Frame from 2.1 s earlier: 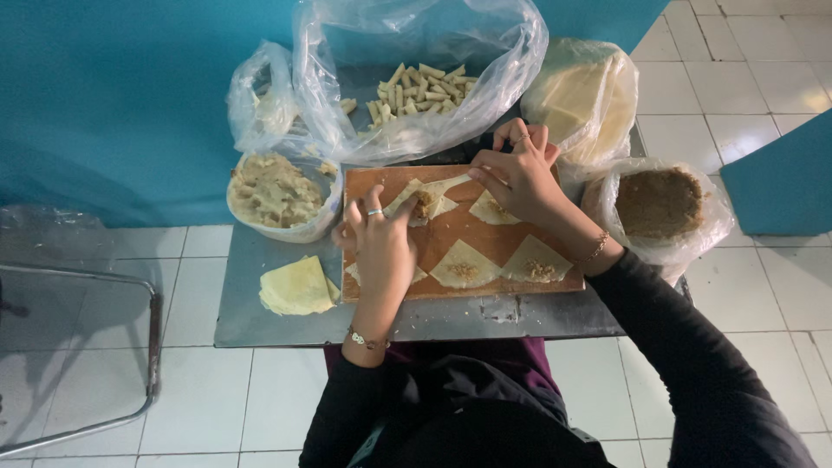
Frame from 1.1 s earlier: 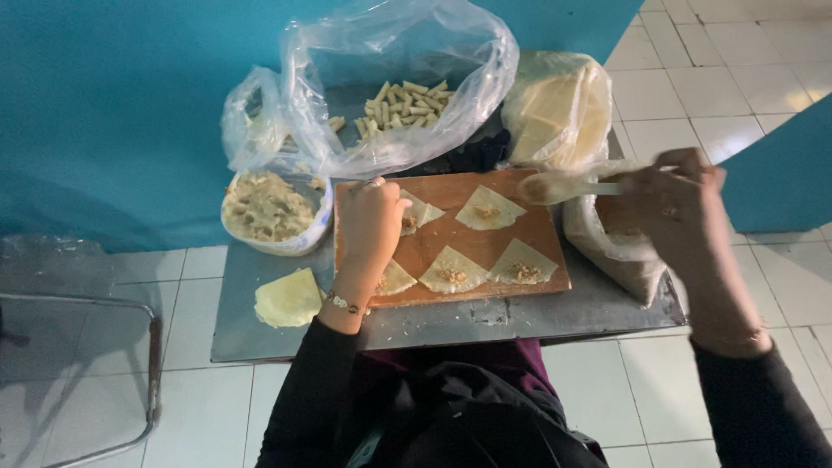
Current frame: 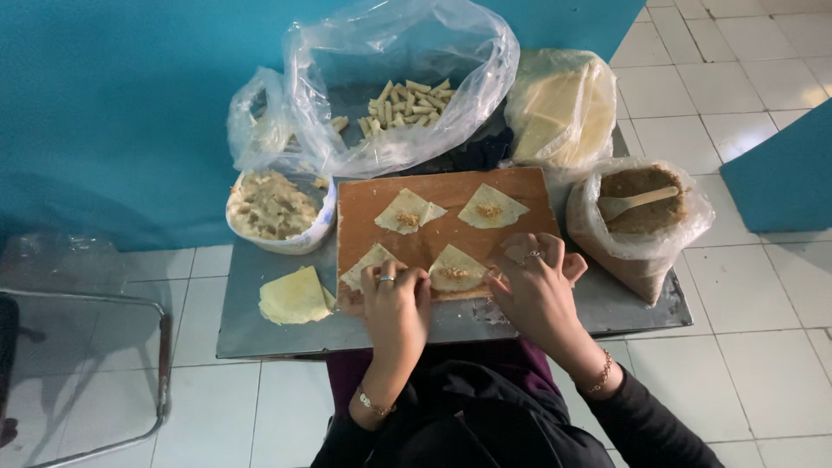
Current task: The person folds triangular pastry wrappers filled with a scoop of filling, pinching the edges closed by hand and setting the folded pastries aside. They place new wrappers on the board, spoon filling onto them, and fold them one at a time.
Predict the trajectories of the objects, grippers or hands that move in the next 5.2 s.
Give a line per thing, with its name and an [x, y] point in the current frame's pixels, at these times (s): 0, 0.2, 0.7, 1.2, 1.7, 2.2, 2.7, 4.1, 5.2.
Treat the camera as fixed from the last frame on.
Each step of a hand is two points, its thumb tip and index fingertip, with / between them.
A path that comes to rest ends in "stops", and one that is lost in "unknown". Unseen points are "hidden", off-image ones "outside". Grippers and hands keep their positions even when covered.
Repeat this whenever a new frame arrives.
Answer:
left hand: [425, 283]/[422, 278] [427, 279]/[424, 277] [451, 276]/[453, 255] [456, 279]/[459, 249] [450, 303]/[442, 282] [448, 286]/[443, 280] [452, 279]/[440, 281] [447, 276]/[446, 266] [444, 274]/[441, 262]
right hand: [487, 282]/[491, 263] [485, 280]/[488, 270] [474, 280]/[477, 270] [476, 290]/[467, 256] [475, 291]/[467, 267] [466, 298]/[466, 274] [466, 279]/[460, 263] [462, 279]/[460, 266] [460, 277]/[452, 265]

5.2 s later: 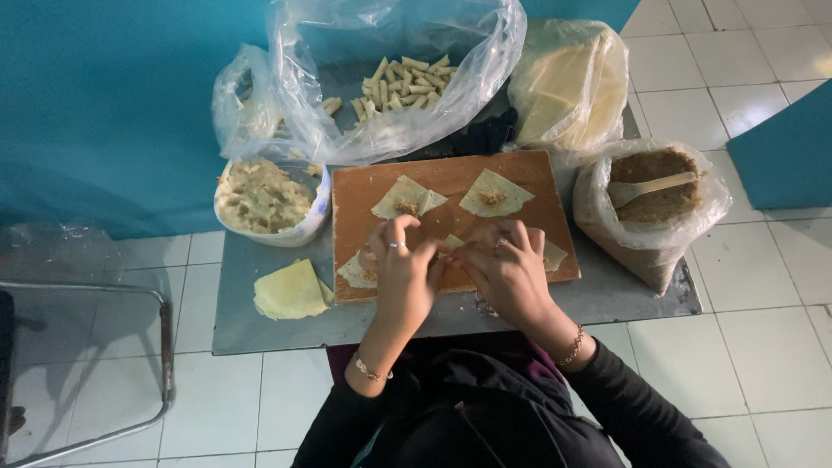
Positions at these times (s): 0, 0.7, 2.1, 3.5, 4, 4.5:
pastry wrapper with filling: [452, 250] [450, 245] [448, 226] [437, 67] hidden hidden
pastry wrapper with filling: [358, 269] [358, 269] [358, 269] [358, 269] [358, 269] [375, 264]
left hand: [444, 261]/[441, 250] [450, 261]/[446, 241] [368, 265]/[375, 228] [355, 269]/[348, 267] [358, 265]/[351, 268] [369, 263]/[362, 263]
right hand: [461, 265]/[453, 253] [466, 262]/[453, 249] [469, 232]/[444, 206] [466, 84]/[450, 77] [418, 270]/[422, 258] [401, 269]/[407, 262]

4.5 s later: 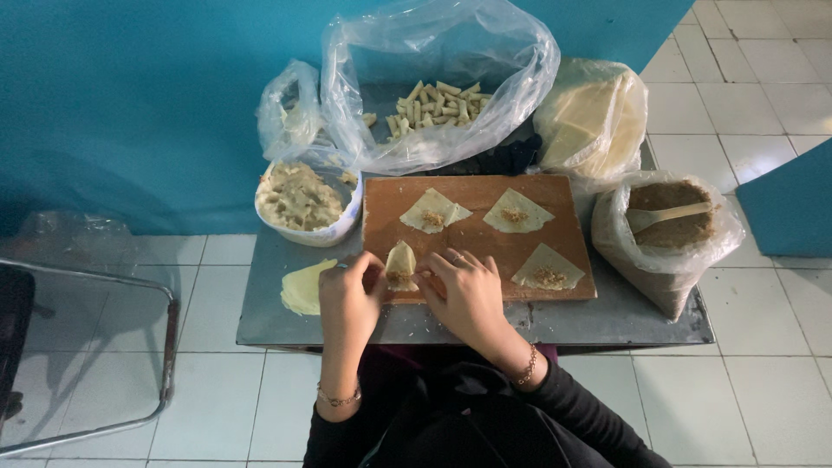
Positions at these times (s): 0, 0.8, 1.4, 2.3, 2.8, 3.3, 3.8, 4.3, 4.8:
pastry wrapper with filling: [400, 266] [396, 267] [399, 264] [403, 260] [403, 255] stops
left hand: [386, 271]/[380, 271] [394, 278]/[402, 244] [392, 279]/[395, 270] [385, 284]/[388, 274] [389, 283]/[386, 275] [391, 279]/[380, 277] [392, 276]/[379, 267] [387, 279]/[386, 276] [389, 278]/[388, 270]
right hand: [417, 279]/[423, 273] [406, 288]/[407, 253] [409, 298]/[407, 259] [405, 303]/[406, 277] [410, 277]/[409, 272] [410, 277]/[410, 274] [418, 280]/[398, 271] [402, 284]/[398, 264] [404, 277]/[401, 269]

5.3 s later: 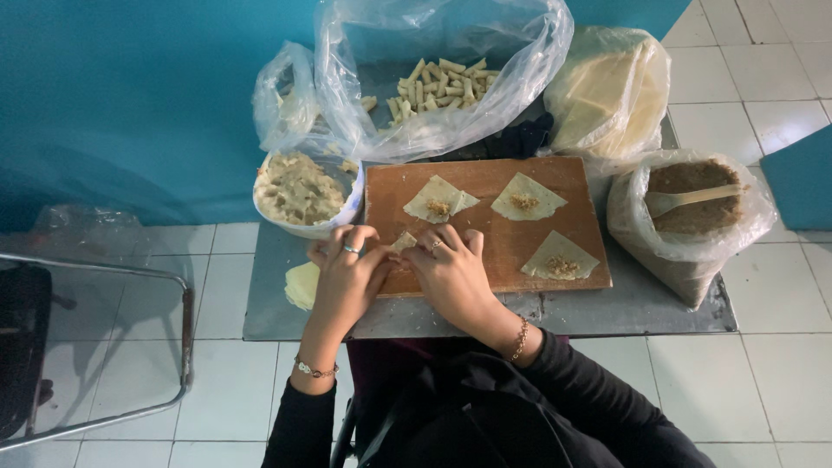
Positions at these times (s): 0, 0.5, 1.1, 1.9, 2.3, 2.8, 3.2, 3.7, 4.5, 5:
pastry wrapper with filling: [403, 246] [405, 245] [406, 242] [404, 237] [409, 229] [403, 221] [400, 81] hidden hidden hidden
left hand: [394, 266]/[391, 258] [394, 262]/[394, 256] [399, 260]/[398, 249] [401, 255]/[398, 236] [405, 251]/[401, 226] [366, 238]/[369, 209] [396, 240]/[398, 228] [459, 256]/[455, 250] [526, 277]/[535, 250] [518, 274]/[507, 266]
right hand: [411, 264]/[405, 259] [416, 265]/[407, 253] [410, 262]/[407, 248] [425, 261]/[413, 231] [428, 248]/[414, 227] [416, 227]/[406, 216] [411, 94]/[413, 81] [550, 195]/[552, 179] [575, 262]/[585, 255] [570, 268]/[579, 252]

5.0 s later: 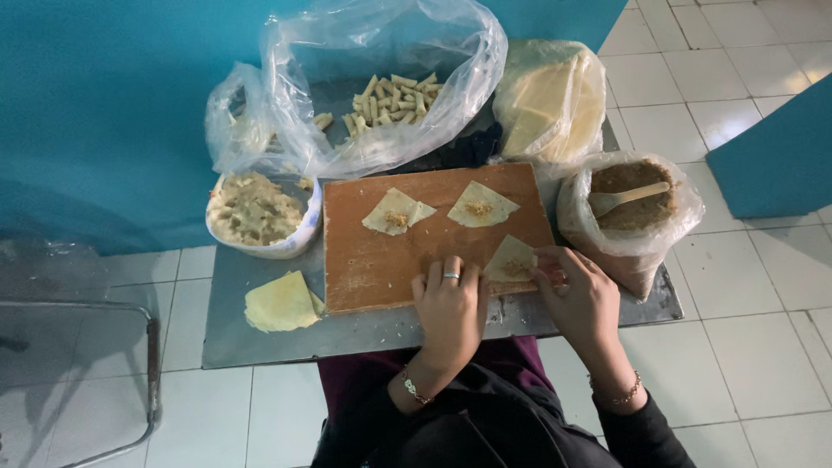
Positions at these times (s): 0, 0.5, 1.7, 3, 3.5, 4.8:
left hand: [485, 279]/[474, 273] [517, 271]/[511, 266] [516, 271]/[520, 247] [511, 271]/[506, 272] [510, 266]/[506, 256] [500, 259]/[502, 250]
right hand: [534, 270]/[541, 254] [537, 269]/[541, 245] [531, 275]/[531, 235] [527, 268]/[513, 238] [515, 262]/[519, 254] [522, 265]/[518, 253]

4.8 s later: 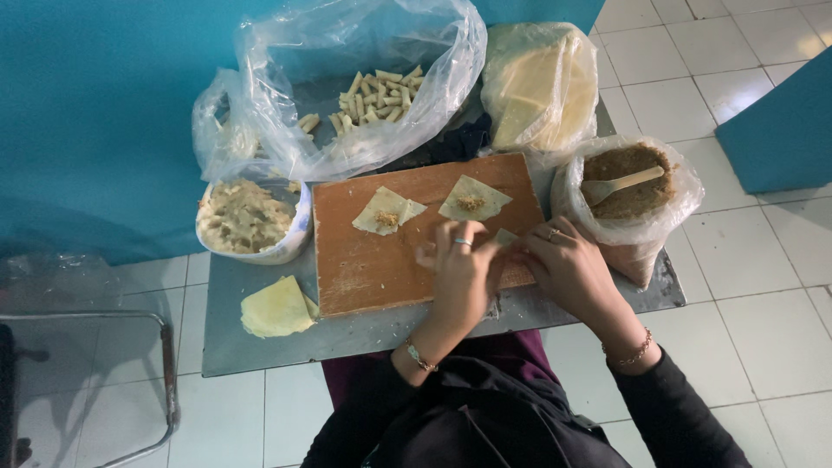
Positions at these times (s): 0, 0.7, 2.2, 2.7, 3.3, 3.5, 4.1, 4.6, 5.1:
pastry wrapper with filling: [506, 241] [507, 240] [498, 224] [500, 220] [427, 158] [321, 102] hidden hidden hidden
left hand: [499, 251]/[501, 242] [504, 258]/[493, 255] [478, 245]/[486, 214] [435, 257]/[439, 243] [456, 279]/[456, 263] [453, 276]/[454, 261] [452, 208]/[443, 213] [452, 203]/[455, 198] [474, 186]/[476, 181]
right hand: [521, 257]/[517, 244] [520, 259]/[515, 246] [523, 245]/[502, 213] [512, 224]/[509, 216] [438, 159]/[437, 141] [361, 105]/[333, 71] [513, 193]/[523, 183] [507, 195]/[514, 191] [498, 198]/[507, 180]

